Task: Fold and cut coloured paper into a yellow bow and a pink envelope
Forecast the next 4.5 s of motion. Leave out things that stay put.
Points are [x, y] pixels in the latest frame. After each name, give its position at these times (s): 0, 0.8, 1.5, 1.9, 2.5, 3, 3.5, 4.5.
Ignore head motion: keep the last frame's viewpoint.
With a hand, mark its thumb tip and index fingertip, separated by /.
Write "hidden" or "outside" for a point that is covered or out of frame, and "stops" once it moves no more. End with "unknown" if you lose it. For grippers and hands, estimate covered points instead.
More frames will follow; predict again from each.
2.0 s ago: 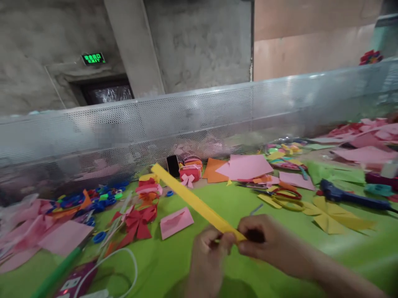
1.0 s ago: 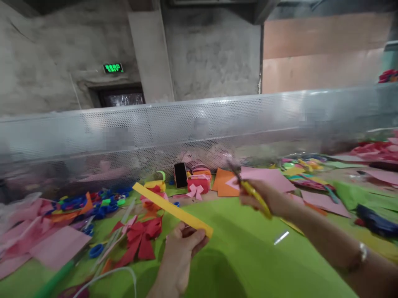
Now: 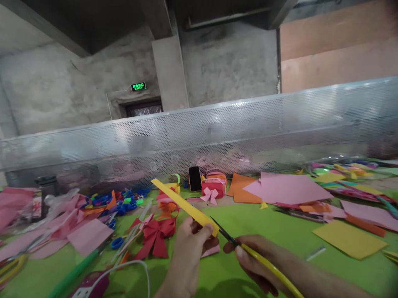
yellow paper strip: [185, 206] [189, 206] [189, 208] [190, 208] [190, 207] [196, 209] [199, 212] [207, 219]
yellow-handled scissors: [250, 252] [248, 254] [247, 256] [246, 259] [246, 261] [246, 261] [245, 262] [247, 265]
left hand: [212, 226]/[209, 220] [214, 230]/[211, 220] [215, 231]/[213, 221] [218, 233]/[213, 222] [217, 232]/[211, 222] [223, 236]/[214, 219] [226, 238]/[213, 219] [237, 251]/[220, 225]
right hand: [228, 248]/[236, 267] [233, 249]/[245, 278] [229, 256]/[233, 270] [226, 262]/[234, 273] [232, 270]/[233, 277] [241, 268]/[235, 273] [235, 264]/[238, 278] [237, 266]/[238, 280]

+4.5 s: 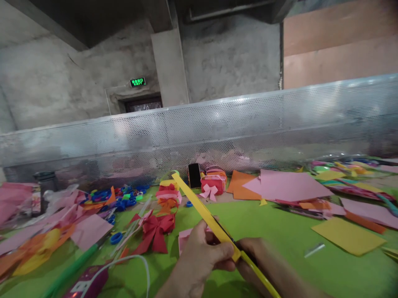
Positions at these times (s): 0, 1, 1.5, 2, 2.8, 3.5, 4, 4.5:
yellow paper strip: [206, 215] [208, 221] [208, 222] [214, 229] [219, 234] [221, 236] [222, 236] [222, 239]
left hand: [236, 246]/[219, 221] [211, 221]/[211, 220] [213, 223]/[212, 218] [215, 226]/[215, 219] [221, 231]/[219, 220] [224, 233]/[222, 219] [228, 238]/[222, 222] [211, 217]/[212, 222]
right hand: [235, 261]/[236, 275] [244, 276]/[232, 271] [242, 273]/[234, 275] [243, 271]/[236, 277] [242, 271]/[229, 272] [234, 261]/[228, 269] [231, 254]/[227, 269] [242, 264]/[231, 273]

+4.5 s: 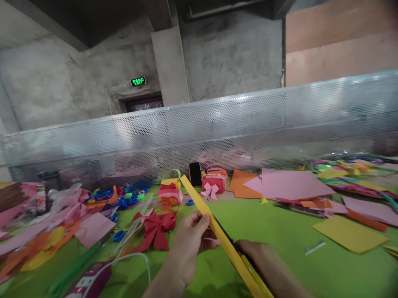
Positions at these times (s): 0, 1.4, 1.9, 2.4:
left hand: [211, 215]/[213, 220] [218, 226]/[217, 220] [226, 230]/[223, 224] [235, 237]/[227, 230]

